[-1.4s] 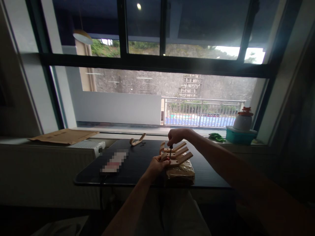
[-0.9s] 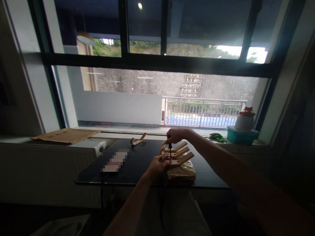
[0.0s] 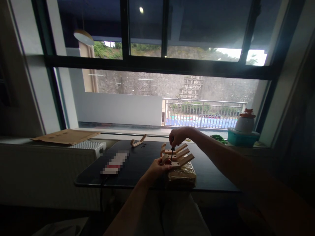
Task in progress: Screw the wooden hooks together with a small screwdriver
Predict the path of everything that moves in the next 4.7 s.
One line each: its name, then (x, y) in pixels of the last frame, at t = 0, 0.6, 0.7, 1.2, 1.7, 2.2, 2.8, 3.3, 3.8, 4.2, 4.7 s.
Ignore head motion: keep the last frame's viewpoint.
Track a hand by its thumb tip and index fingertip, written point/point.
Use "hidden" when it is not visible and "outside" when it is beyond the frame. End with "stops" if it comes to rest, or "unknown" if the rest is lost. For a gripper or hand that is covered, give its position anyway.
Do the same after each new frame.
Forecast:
right hand: (171, 146)/(172, 146) (172, 148)/(173, 146) (171, 148)/(173, 146) (170, 147)/(171, 145) (171, 147)/(171, 146) (172, 148)/(173, 145) (171, 152)/(171, 147) (169, 148)/(171, 146) (169, 147)/(171, 145) (165, 146)/(166, 144) (168, 146)/(170, 146)

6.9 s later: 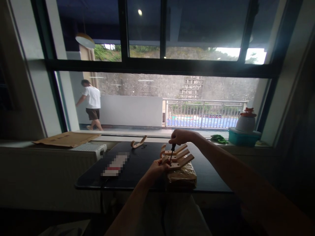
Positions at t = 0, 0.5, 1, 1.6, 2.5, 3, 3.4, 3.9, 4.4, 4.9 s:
right hand: (169, 143)/(175, 146) (168, 144)/(173, 145) (168, 146)/(171, 146) stops

